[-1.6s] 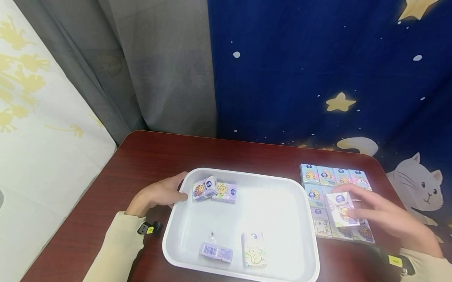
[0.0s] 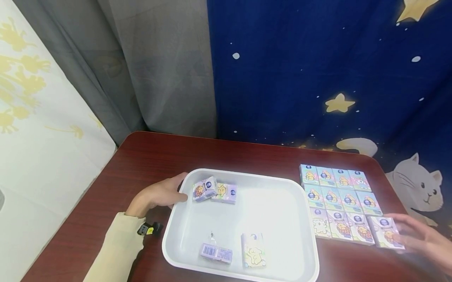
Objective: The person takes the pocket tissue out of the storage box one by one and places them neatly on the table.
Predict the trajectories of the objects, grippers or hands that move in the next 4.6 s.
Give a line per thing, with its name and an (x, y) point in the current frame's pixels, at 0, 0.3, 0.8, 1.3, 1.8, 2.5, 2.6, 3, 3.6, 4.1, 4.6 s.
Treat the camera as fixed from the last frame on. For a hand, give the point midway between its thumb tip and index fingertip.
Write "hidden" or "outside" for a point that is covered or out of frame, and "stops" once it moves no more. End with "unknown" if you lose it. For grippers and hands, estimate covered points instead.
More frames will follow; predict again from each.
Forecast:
right hand: (380, 226) (382, 228) (384, 234) (382, 235) (368, 218) (297, 211) (288, 213) (257, 219) (213, 250) (205, 260) (209, 259)

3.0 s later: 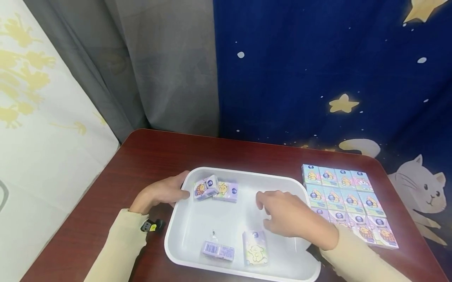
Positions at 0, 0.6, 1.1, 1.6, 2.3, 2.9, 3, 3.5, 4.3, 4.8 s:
purple tissue pack with cartoon print and barcode: (219, 251) (219, 251) (217, 251) (218, 248) (237, 238) (259, 233) (263, 233) (287, 236) (323, 243) (339, 253)
right hand: (259, 218) (215, 247) (207, 258) (211, 256) (229, 241) (252, 231) (258, 229) (283, 229) (318, 234) (336, 245)

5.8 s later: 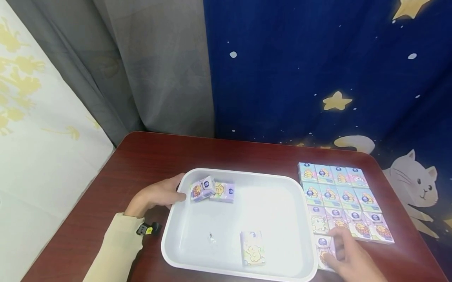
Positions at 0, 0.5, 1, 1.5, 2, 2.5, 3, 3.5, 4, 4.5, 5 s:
purple tissue pack with yellow cartoon animal: (253, 248) (253, 248) (253, 248) (253, 248) (253, 248) (253, 248) (252, 246) (257, 236) (270, 227) (289, 227) (308, 232)
right hand: (322, 249) (323, 250) (322, 244) (300, 219) (260, 223) (247, 242) (249, 244) (254, 236) (265, 229) (281, 230) (303, 231)

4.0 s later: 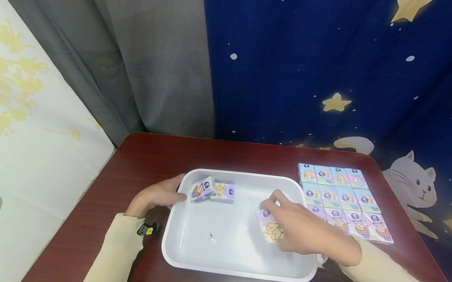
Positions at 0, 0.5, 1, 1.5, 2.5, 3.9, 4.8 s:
purple tissue pack with yellow cartoon animal: (270, 226) (288, 227) (308, 231) (332, 242) hidden (346, 254) (345, 249)
right hand: (265, 229) (281, 230) (303, 231) (326, 244) unknown

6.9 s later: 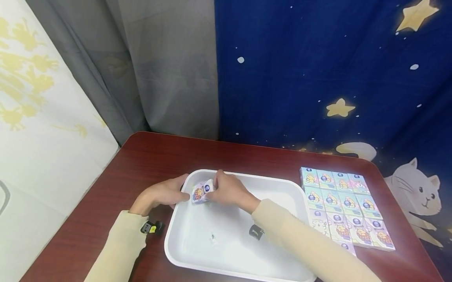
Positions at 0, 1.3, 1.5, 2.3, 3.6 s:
purple tissue pack with cartoon print: (203, 192) (235, 204) (240, 203) (285, 201) (357, 233)
right hand: (207, 192) (227, 190) (235, 193) (279, 191) (354, 222)

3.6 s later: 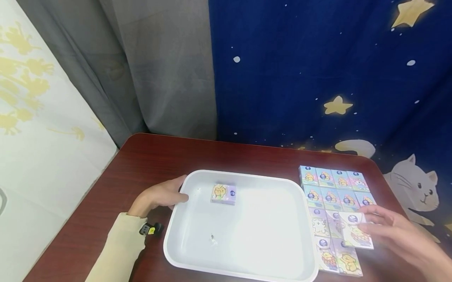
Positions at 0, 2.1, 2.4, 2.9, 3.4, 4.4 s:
purple tissue pack with cartoon print: (356, 230) (372, 261) (372, 260) (370, 256) stops
right hand: (353, 220) (372, 260) (371, 259) (370, 256) unknown

